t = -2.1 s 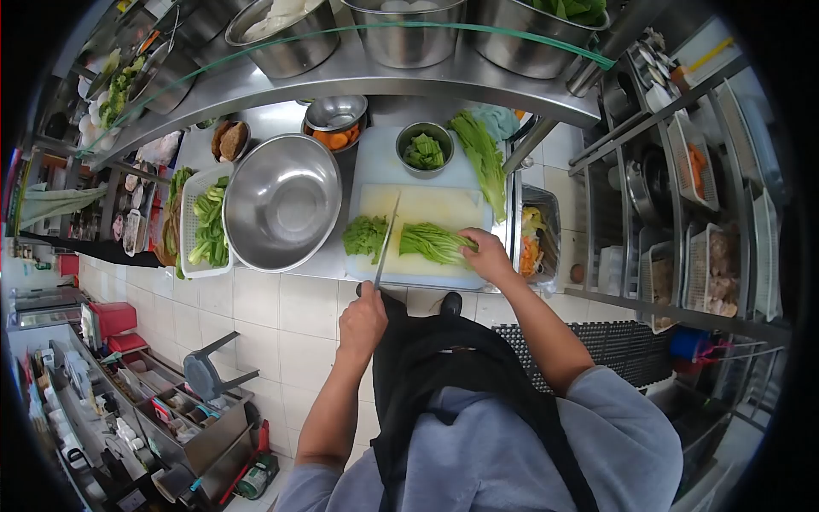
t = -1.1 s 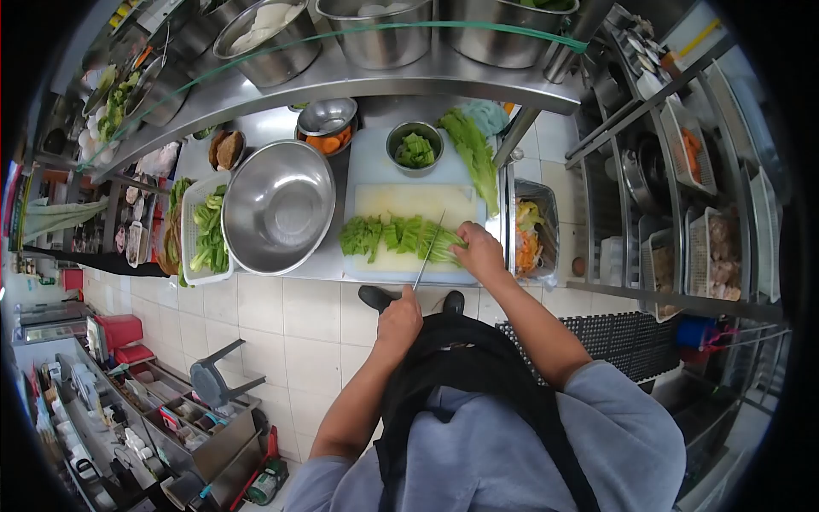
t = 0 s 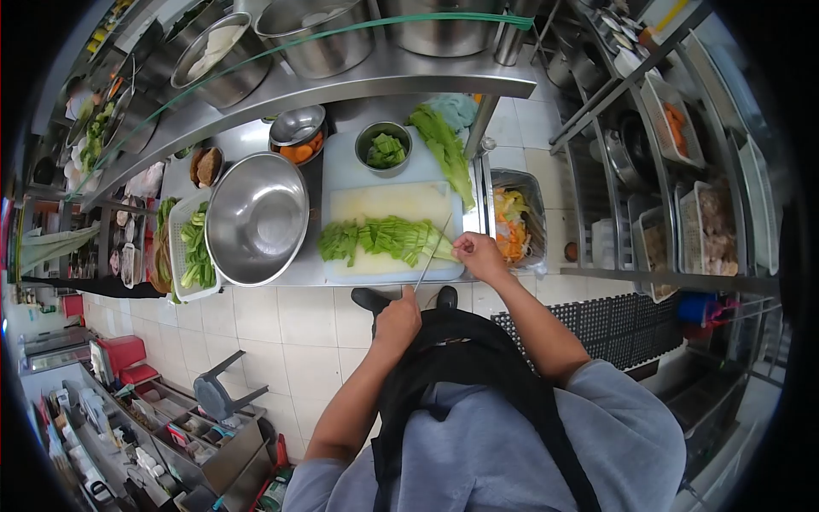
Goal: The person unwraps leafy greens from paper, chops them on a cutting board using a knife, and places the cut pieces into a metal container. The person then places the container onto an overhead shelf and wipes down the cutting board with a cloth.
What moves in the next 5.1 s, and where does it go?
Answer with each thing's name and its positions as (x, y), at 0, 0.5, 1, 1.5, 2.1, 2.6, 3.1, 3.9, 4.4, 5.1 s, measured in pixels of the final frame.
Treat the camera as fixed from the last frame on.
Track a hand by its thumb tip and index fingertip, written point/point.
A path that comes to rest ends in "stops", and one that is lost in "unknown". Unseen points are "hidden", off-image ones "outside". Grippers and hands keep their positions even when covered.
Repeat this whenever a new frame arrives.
kitchen knife with orange handle: (427, 265) (355, 280) (382, 295) (345, 301) (327, 303) (325, 314) (346, 294) (326, 270) (386, 255) (382, 260)
bunch of leafy greens: (404, 238) (397, 239) (403, 245) (380, 148) stops
bunch of leafy greens: (444, 147) (444, 147) (444, 147) (444, 147) (444, 147) (444, 147) (442, 146) (401, 228) (415, 229) (417, 230)
pile of green leaf trimmings: (338, 241) (338, 241) (338, 241) (338, 241) (338, 241) (390, 240) hidden hidden hidden hidden
left hand: (414, 302)/(406, 297) (354, 326)/(347, 329) (375, 331)/(367, 332) (343, 346)/(338, 347) (336, 332)/(328, 335) (328, 351)/(323, 353) (345, 329)/(340, 331) (336, 307)/(331, 307) (381, 288)/(372, 288) (376, 293)/(369, 295)
right hand: (454, 253)/(456, 249) (477, 244)/(484, 218) (402, 264)/(393, 241) (369, 160)/(378, 151) (353, 226)/(344, 192) (378, 250)/(380, 246) (459, 180)/(475, 175) (455, 244)/(458, 240) (468, 247)/(471, 243) (469, 246)/(471, 241)

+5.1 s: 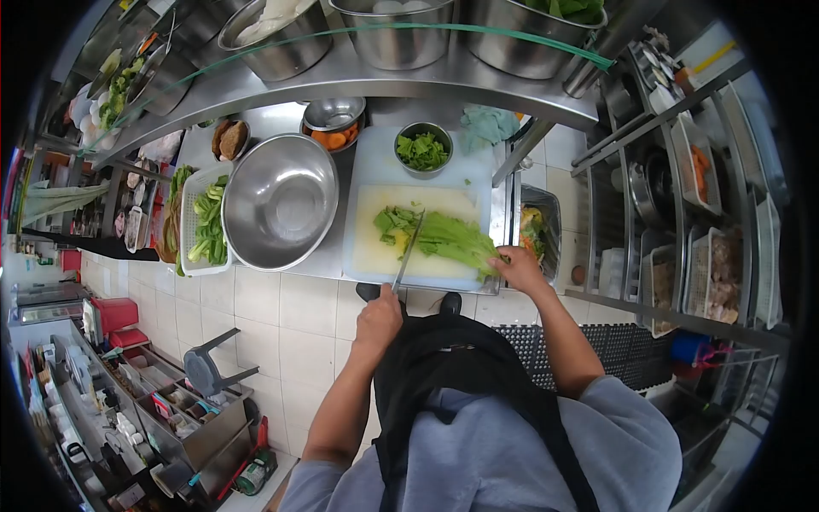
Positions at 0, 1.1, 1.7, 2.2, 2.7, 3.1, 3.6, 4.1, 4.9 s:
kitchen knife with orange handle: (404, 262) (411, 261) (416, 259) (430, 268) (438, 267) (447, 270) (385, 274) (402, 294) (360, 300)
bunch of leafy greens: (443, 237) (442, 241) (440, 241) (437, 241) (436, 236) (434, 235) (431, 234) (423, 243) (422, 235)
left hand: (395, 295)/(387, 295) (399, 296)/(393, 295) (404, 301)/(396, 297) (418, 301)/(411, 297) (423, 300)/(415, 294) (433, 306)/(424, 298) (378, 317)/(369, 317) (390, 329)/(382, 329) (350, 343)/(343, 343)
right hand: (493, 260)/(495, 255) (477, 262)/(480, 255) (475, 264)/(478, 256) (474, 262)/(479, 254) (473, 257)/(482, 250) (479, 264)/(487, 256) (462, 271)/(459, 229) (432, 272)/(405, 238) (410, 239)/(417, 235)

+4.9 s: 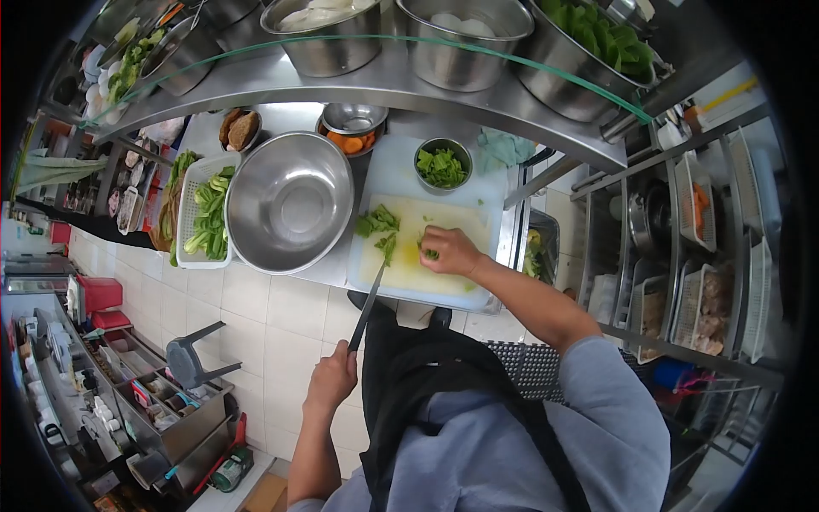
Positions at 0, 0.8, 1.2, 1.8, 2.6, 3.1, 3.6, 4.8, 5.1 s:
kitchen knife with orange handle: (366, 312) (352, 294) (365, 293) (386, 278) (407, 280) (399, 288) (398, 290) (429, 312) (412, 304)
bunch of leafy greens: (431, 251) (436, 159) (443, 164) stops
left hand: (353, 355)/(345, 354) (358, 322)/(350, 321) (365, 328)/(355, 317) (379, 299)/(379, 313) (391, 303)/(386, 311) (387, 311)/(385, 326) (386, 314)/(386, 328) (413, 339)/(403, 342) (396, 337)/(389, 344)
right hand: (422, 255)/(429, 252) (429, 182)/(438, 153) (429, 264)/(422, 209) (462, 257)/(457, 245) (486, 284)/(492, 268) (533, 260)/(542, 247) (533, 258)/(537, 244) (493, 149)/(503, 141) (481, 181)/(486, 175)

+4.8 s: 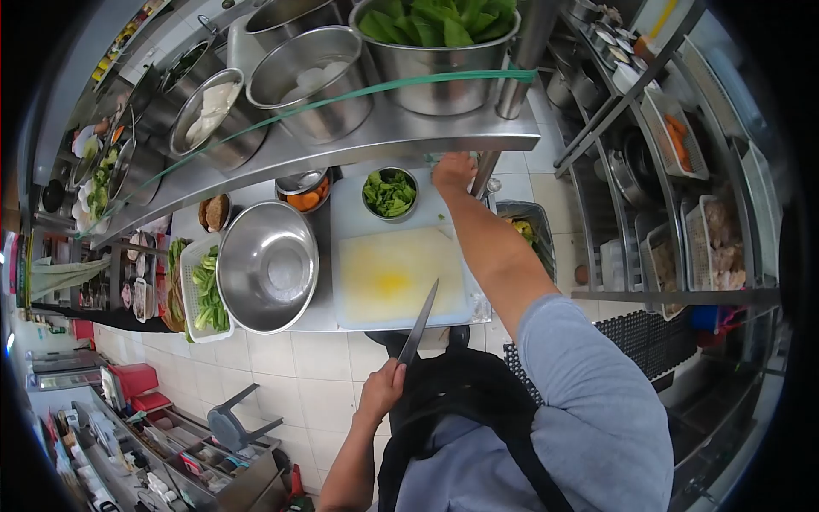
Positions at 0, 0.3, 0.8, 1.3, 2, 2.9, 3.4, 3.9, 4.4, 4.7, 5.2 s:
kitchen knife with orange handle: (415, 337) (397, 333) (354, 315) (364, 298) (406, 310) (376, 327) (395, 324) (391, 325) (368, 308) (383, 305) (385, 321)
teal cleaning cloth: (442, 160) (436, 175) (509, 265) (482, 297) (464, 265) (454, 264) (465, 267) (468, 268) (480, 268) (463, 251) (464, 265)
left hand: (404, 366)/(397, 370) (388, 367)/(385, 374) (356, 344)/(358, 353) (369, 321)/(378, 330) (400, 335)/(399, 338) (384, 348)/(389, 360) (393, 344)/(394, 352) (393, 346)/(398, 355) (371, 334)/(377, 343) (382, 330)/(386, 335) (389, 343)/(398, 353)
right hand: (440, 160)/(449, 149) (430, 198)/(434, 190) (515, 266)/(518, 253) (486, 305)/(483, 287) (476, 269)/(481, 248) (461, 262)/(461, 245) (473, 253)/(473, 243) (478, 255)/(474, 249) (492, 249)/(486, 244) (473, 238)/(466, 235) (445, 277)/(456, 278)

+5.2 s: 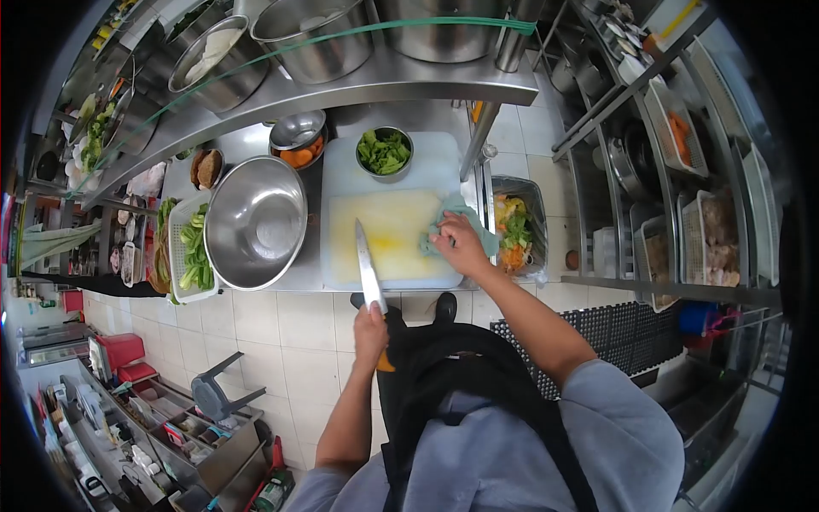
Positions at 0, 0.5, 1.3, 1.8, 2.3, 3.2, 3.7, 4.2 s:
kitchen knife with orange handle: (371, 282) (388, 255) (374, 270) (372, 281) (472, 239) (396, 296) (353, 296) (320, 335)
teal cleaning cloth: (456, 227) (454, 224) (457, 227) (457, 234) (514, 247) (464, 260) (435, 217) (414, 257)
left hand: (375, 304)/(383, 316) (389, 281)/(393, 291) (377, 294)/(380, 305) (375, 300)/(382, 315) (462, 277)/(458, 264) (377, 347)/(382, 324) (346, 349)/(345, 327) (320, 379)/(315, 360)
right hand: (436, 239)/(447, 241) (447, 237)/(453, 209) (456, 241)/(452, 211) (453, 257)/(449, 223) (528, 242)/(520, 232) (470, 267)/(465, 253) (438, 237)/(421, 229) (416, 268)/(404, 251)

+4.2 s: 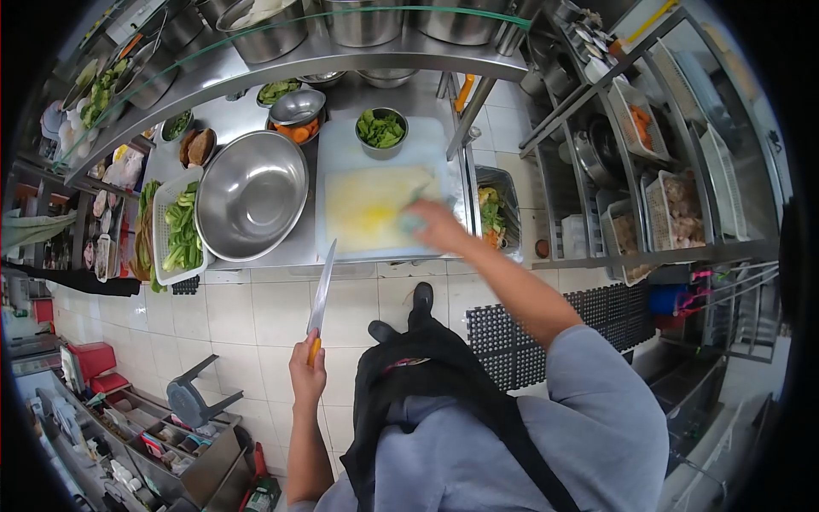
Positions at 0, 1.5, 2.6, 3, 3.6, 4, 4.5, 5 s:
kitchen knife with orange handle: (320, 302) (391, 211) (386, 193) stops
bunch of leafy greens: (380, 129) (380, 129) (380, 129) (380, 129) (380, 129) (387, 128) (374, 175) (357, 197)
teal cleaning cloth: (412, 220) (490, 276) (331, 194) (324, 242) (416, 217) (425, 223) stops
small round steel container: (381, 132) (381, 132) (381, 132) (381, 132) (381, 132) (385, 131) (373, 176) (356, 198)
left hand: (319, 351)/(315, 329) (386, 245)/(390, 225) (301, 237)/(302, 234) (271, 284)/(270, 286) (337, 234)/(338, 229) (386, 148)/(380, 143) (306, 115)/(305, 117) (258, 96)/(254, 99)
right hand: (414, 231)/(403, 215) (483, 267)/(480, 259) (321, 203)/(315, 186) (314, 275)/(310, 270) (408, 221)/(403, 201) (396, 154)/(401, 135) (395, 197)/(397, 179) (381, 218)/(374, 193)

